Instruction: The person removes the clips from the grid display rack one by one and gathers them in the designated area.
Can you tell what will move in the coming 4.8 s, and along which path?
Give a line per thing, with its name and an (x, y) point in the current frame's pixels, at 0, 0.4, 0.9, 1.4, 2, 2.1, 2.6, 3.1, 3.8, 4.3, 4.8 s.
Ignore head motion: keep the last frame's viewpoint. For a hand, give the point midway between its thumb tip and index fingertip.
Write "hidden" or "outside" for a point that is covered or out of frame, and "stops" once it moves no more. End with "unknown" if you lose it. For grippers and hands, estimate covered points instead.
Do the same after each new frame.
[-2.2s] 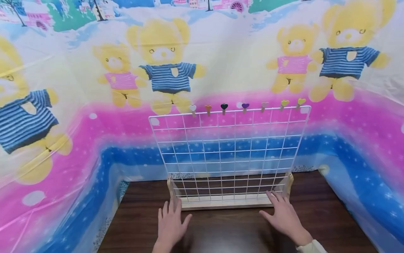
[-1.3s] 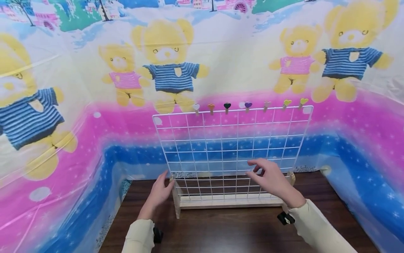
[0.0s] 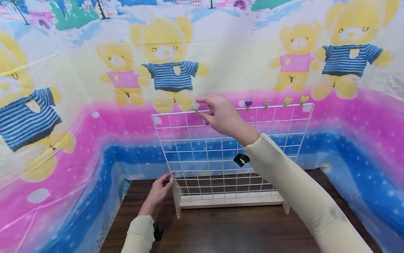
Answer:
white heart clip: (196, 108) (196, 109) (196, 110) (195, 110) (201, 132) (202, 137) (208, 172) (211, 202) (207, 223) (207, 225) (208, 226)
right hand: (193, 109) (189, 109) (189, 111) (189, 110) (195, 130) (197, 135) (202, 168) (206, 196) (203, 216) (202, 218) (204, 220)

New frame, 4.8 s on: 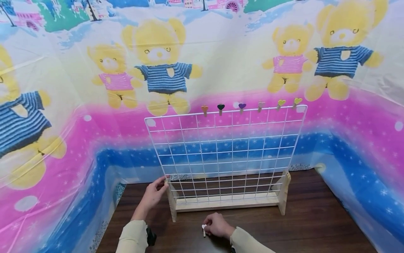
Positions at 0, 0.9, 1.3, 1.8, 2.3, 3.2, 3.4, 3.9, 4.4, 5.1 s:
right hand: (200, 223) (201, 220) (205, 213) (208, 192) (209, 166) (201, 115) (199, 110) (197, 111) stops

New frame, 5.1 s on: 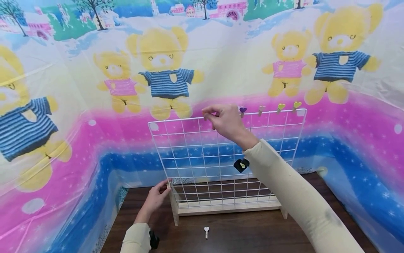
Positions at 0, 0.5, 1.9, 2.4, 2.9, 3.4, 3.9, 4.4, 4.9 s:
orange heart clip: (206, 115) (204, 132) (216, 195) (218, 214) (219, 224) (218, 229) stops
right hand: (198, 115) (199, 130) (210, 191) (212, 209) (213, 217) (211, 221) stops

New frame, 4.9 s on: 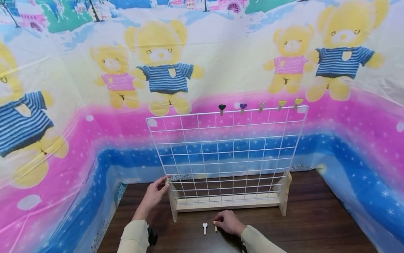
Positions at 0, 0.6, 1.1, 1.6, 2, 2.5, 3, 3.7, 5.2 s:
dark green heart clip: (222, 109) (222, 109) (222, 109) (222, 109) (222, 109) (222, 109) (222, 109) (222, 110) (224, 124)
right hand: (210, 218) (215, 205) (216, 185) (216, 154) (217, 130) (217, 110) (214, 109) (214, 110) (218, 123)

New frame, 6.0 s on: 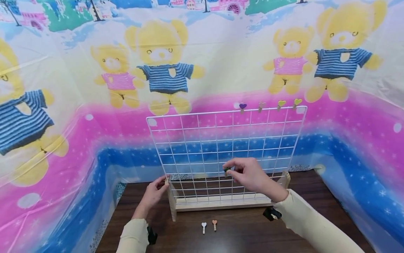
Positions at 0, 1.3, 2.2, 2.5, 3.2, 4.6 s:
dark green heart clip: (227, 171) (229, 217) (224, 227) stops
right hand: (220, 168) (223, 213) (217, 220) (217, 219) (217, 218) (229, 176)

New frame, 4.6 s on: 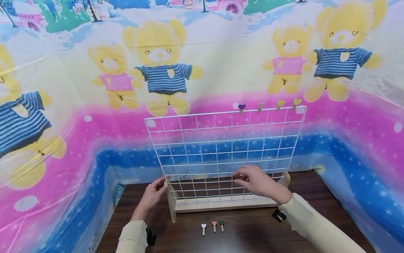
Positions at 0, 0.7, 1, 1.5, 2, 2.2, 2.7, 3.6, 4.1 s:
purple heart clip: (242, 108) (242, 108) (242, 108) (242, 108) (241, 108) (241, 108) (241, 110) (243, 112) (241, 137)
right hand: (228, 177) (231, 140) (231, 126) (233, 110) (232, 108) (232, 108) (233, 109) (236, 112) (235, 136)

